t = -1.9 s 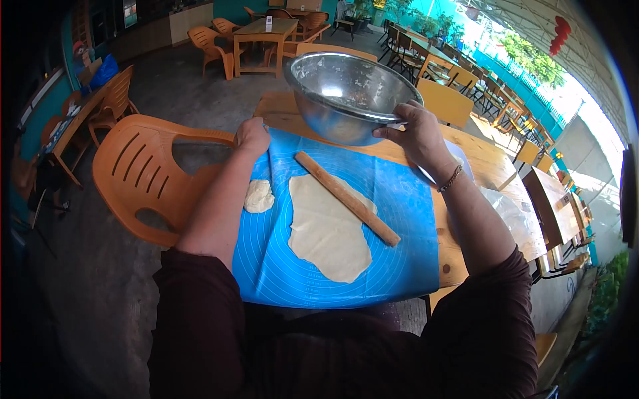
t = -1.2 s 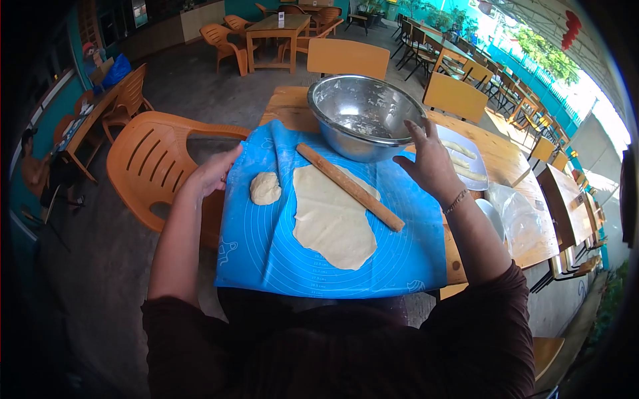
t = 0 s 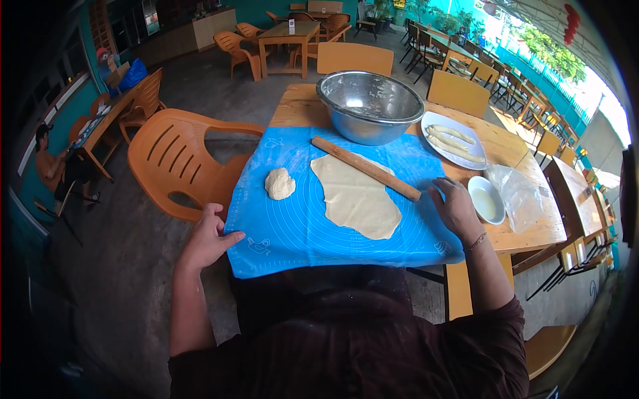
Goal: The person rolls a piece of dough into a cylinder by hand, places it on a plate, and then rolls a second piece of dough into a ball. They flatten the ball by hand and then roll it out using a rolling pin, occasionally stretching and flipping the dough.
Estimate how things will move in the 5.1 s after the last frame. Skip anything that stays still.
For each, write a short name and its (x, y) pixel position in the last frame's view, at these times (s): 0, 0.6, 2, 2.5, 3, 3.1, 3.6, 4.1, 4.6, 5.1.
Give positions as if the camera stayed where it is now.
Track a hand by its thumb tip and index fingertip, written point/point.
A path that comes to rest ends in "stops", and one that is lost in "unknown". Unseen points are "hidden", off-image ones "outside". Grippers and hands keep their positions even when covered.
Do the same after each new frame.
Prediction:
wooden rolling pin: (366, 169) (368, 165) (343, 203) (336, 211) (336, 218) (347, 217) (368, 198) (366, 200) (366, 224) (365, 247)
left hand: (241, 233)/(226, 214) (300, 183)/(293, 156) (321, 209)/(328, 181) (309, 227)/(317, 194) (317, 229)/(323, 196) (329, 227)/(333, 193) (363, 185)/(348, 172) (370, 184)/(353, 171) (367, 246)/(350, 205) (342, 279)/(353, 247)
right hand: (429, 196)/(429, 185) (391, 187)/(395, 181) (343, 225)/(368, 186) (339, 251)/(355, 207) (370, 244)/(354, 215) (386, 238)/(371, 213) (377, 201)/(366, 190) (364, 185)/(372, 160) (366, 235)/(385, 194) (375, 277)/(383, 235)

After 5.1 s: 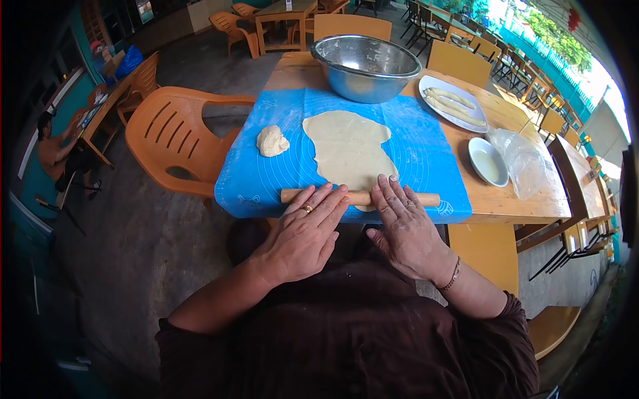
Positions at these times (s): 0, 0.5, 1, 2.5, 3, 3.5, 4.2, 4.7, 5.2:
wooden rolling pin: (359, 199) (357, 201) (347, 151) (362, 196) (422, 150) (424, 133) (434, 142) stops
left hand: (335, 234)/(347, 199) (320, 206)/(332, 192) (317, 155)/(327, 142) (366, 240)/(366, 190) (349, 125)/(343, 108) (367, 159)/(348, 129) (361, 161)/(340, 128) (376, 175)/(368, 145) (371, 174)/(364, 148)
right hand: (371, 233)/(379, 187) (405, 212)/(385, 190) (383, 152)/(370, 137) (393, 211)/(394, 176) (457, 187)/(455, 168) (431, 151)/(430, 135) (375, 154)/(402, 133) (480, 152)/(480, 166) (477, 150)/(479, 160)

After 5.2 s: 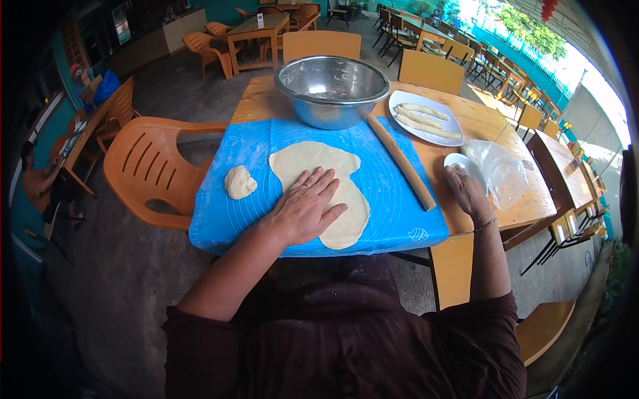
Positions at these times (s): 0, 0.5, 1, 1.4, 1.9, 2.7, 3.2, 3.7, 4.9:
left hand: (340, 206)/(332, 179) (286, 207)/(286, 193) (283, 206)/(274, 182) (288, 204)/(276, 183) (287, 207)/(272, 179) (296, 212)/(286, 180) (299, 221)/(299, 192) (314, 225)/(308, 196) (308, 217)/(297, 176)
right hand: (451, 167)/(454, 175) (321, 226)/(319, 196) (301, 250)/(299, 203) (301, 180)/(324, 147) (324, 201)/(335, 162) (325, 276)/(313, 227) (327, 274)/(319, 229) (401, 216)/(401, 207) (327, 265)/(331, 220)

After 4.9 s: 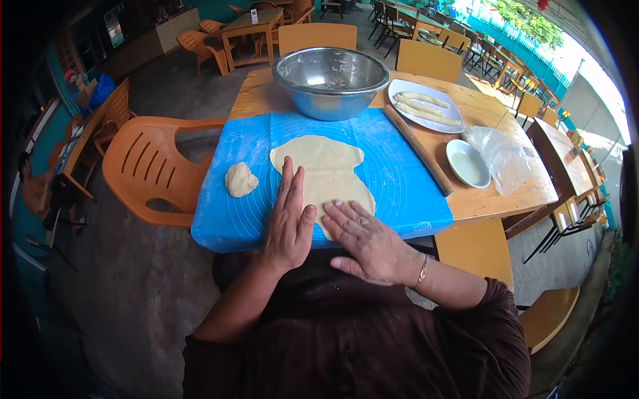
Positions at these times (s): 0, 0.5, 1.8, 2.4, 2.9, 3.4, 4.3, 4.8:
clear plastic bag of flour: (500, 158) (500, 158) (500, 158) (493, 146) (491, 145) (496, 150) (500, 157) (500, 157)
left hand: (313, 208)/(300, 167) (313, 210)/(292, 165) (340, 221)/(323, 184) (343, 221)/(323, 184) unknown
right hand: (334, 256)/(335, 210) (317, 230)/(314, 192) (519, 185)/(514, 183) (488, 142)/(489, 139) (476, 145)/(476, 141) (500, 138)/(495, 137) (311, 161)/(311, 152) (343, 222)/(344, 177)

